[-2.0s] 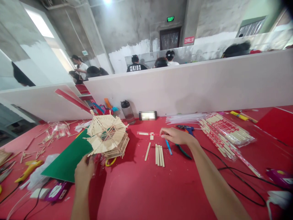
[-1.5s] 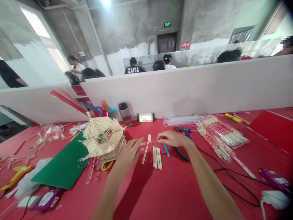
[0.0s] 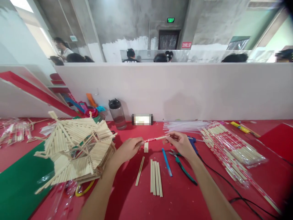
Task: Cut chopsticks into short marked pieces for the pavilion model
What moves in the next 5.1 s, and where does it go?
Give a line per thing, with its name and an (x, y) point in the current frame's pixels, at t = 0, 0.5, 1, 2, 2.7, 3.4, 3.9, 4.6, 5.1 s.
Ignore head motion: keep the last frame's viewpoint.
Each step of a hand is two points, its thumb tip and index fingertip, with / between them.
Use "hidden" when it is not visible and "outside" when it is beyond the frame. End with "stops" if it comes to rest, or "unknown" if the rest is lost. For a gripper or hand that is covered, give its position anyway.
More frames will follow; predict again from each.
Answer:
clear red-printed chopstick wrapper: (150, 141) (150, 155) (153, 164) (141, 158) (130, 161) (136, 141) (137, 139) (140, 137) (140, 137)
long wooden chopstick: (158, 139) (161, 142) (160, 144) (165, 138) (191, 136) (198, 154) (197, 152) stops
long wooden chopstick: (158, 139) (161, 144) (161, 146) (165, 140) (190, 137) (197, 155) stops
left hand: (144, 142)/(141, 148) (150, 146)/(147, 152) (156, 149)/(153, 153) (151, 145)/(147, 152) (135, 144)/(137, 141) (134, 143)/(135, 140) (147, 148)/(148, 145) (143, 148)/(144, 146) (142, 148)/(143, 147)
right hand: (167, 137)/(167, 137) (161, 142)/(161, 143) (158, 146)/(157, 149) (160, 140)/(158, 143) (186, 133)/(187, 138) (195, 153)/(192, 150) unknown

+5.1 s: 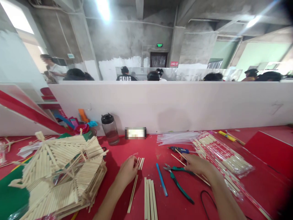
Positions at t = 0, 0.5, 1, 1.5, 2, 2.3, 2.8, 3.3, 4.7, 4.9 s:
long wooden chopstick: (191, 164) (188, 165) (185, 166) (174, 175) (158, 155) (156, 154) (156, 152) (159, 148) (157, 152) (157, 152)
long wooden chopstick: (190, 169) (186, 172) (183, 174) (167, 187) stops
short cut chopstick piece: (138, 163) (137, 161) (136, 161) (136, 160) (146, 155) (152, 160) (152, 162) (137, 163) (151, 166) (152, 166)
left hand: (135, 165)/(137, 164) (135, 162)/(136, 164) (136, 159)/(135, 162) (136, 159)/(135, 163) (147, 155)/(147, 156) (154, 162)/(153, 164) (153, 164)/(151, 165) (134, 163)/(135, 161) (154, 163)/(150, 166) (154, 164)/(151, 164)

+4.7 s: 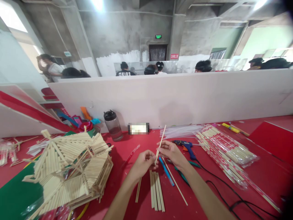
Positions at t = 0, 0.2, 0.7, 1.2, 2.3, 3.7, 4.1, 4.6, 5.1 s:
long wooden chopstick: (160, 145) (161, 145) (162, 143) (163, 143) (164, 142) (161, 143) (160, 144) (159, 145) (153, 146)
left hand: (158, 156)/(154, 159) (159, 157)/(155, 158) (157, 163)/(160, 153) (158, 163)/(160, 153) (157, 162)/(158, 153) (160, 159)/(158, 161) (160, 159)/(159, 163) (160, 160)/(158, 164) (155, 158)/(153, 160)
right hand: (159, 150)/(158, 146) (158, 152)/(158, 146) (160, 150)/(159, 144) (160, 152)/(159, 146) (160, 150)/(160, 145) (157, 153)/(158, 150) (157, 155)/(157, 152) (157, 156)/(156, 152) (166, 155)/(163, 152)

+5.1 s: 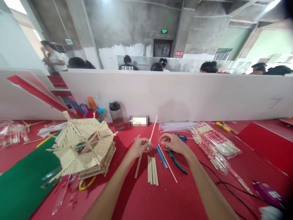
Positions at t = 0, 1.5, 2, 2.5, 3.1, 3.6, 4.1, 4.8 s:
long wooden chopstick: (152, 134) (149, 144) (148, 144) (154, 143) (159, 147) (159, 148) stops
blue pen: (162, 157) (168, 147) (165, 147) (171, 152) stops
short cut chopstick piece: (148, 147) (147, 159) (147, 158) (152, 160) (154, 161) stops
left hand: (153, 144)/(151, 146) (152, 156)/(149, 158) (151, 156)/(150, 157) (156, 159)/(154, 161) (158, 163)/(158, 164) (161, 164)/(158, 166) stops
right hand: (162, 143)/(160, 141) (167, 148)/(165, 152) (163, 149)/(161, 153) (164, 149)/(163, 149) (157, 157)/(160, 153) stops

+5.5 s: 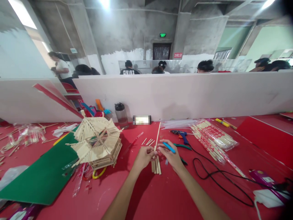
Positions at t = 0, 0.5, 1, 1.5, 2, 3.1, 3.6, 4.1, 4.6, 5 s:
long wooden chopstick: (157, 139) (159, 140) (154, 138) (154, 138) (155, 138) (154, 138) (154, 138) (162, 141) (164, 140) (167, 140)
blue pen: (168, 147) (168, 147) (168, 148) (164, 152) (164, 151) (164, 151) (165, 150) (168, 147) (170, 146) (173, 143)
left hand: (160, 153)/(156, 154) (162, 155)/(158, 157) (157, 151)/(152, 153) (157, 151)/(153, 153) (156, 151)/(153, 154) (157, 151)/(154, 154) (156, 150)/(153, 153) (160, 155)/(159, 158) (160, 155)/(159, 155) (159, 157)/(163, 149)
right hand: (160, 147)/(161, 142) (158, 149)/(160, 146) (162, 146)/(160, 143) (159, 150)/(159, 150) (159, 151)/(159, 150) (160, 150)/(160, 151) (160, 149)/(160, 150) (157, 150)/(158, 146) (159, 148)/(159, 143) (162, 145)/(163, 141)

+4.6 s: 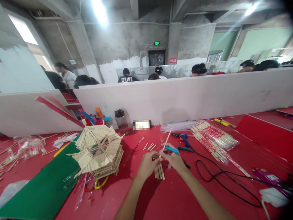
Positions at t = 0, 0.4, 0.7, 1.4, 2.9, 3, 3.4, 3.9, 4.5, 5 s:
long wooden chopstick: (165, 144) (168, 144) (166, 144) (162, 144) (157, 148) stops
blue pen: (172, 150) (174, 147) (173, 147) (174, 147) (172, 161) (172, 161) (171, 157) (170, 156) (171, 146) (170, 148)
translucent pen cap: (169, 166) (169, 166) (169, 166) (169, 166) hidden hidden hidden hidden hidden (157, 153)
left hand: (162, 159)/(162, 159) (161, 161)/(165, 153) (161, 162)/(164, 154) (155, 156)/(156, 155) (149, 157)/(150, 157) (149, 157)/(151, 157) (148, 157)/(151, 157) (148, 157)/(152, 154) (155, 153)/(159, 148) (157, 154)/(159, 152)
right hand: (161, 152)/(161, 147) (164, 149)/(164, 145) (164, 150)/(163, 145) (165, 148)/(165, 142) (171, 170)/(168, 163) (171, 169)/(167, 163) (169, 162)/(165, 156) (165, 159)/(163, 153) (167, 146)/(164, 145) (165, 147)/(166, 148)

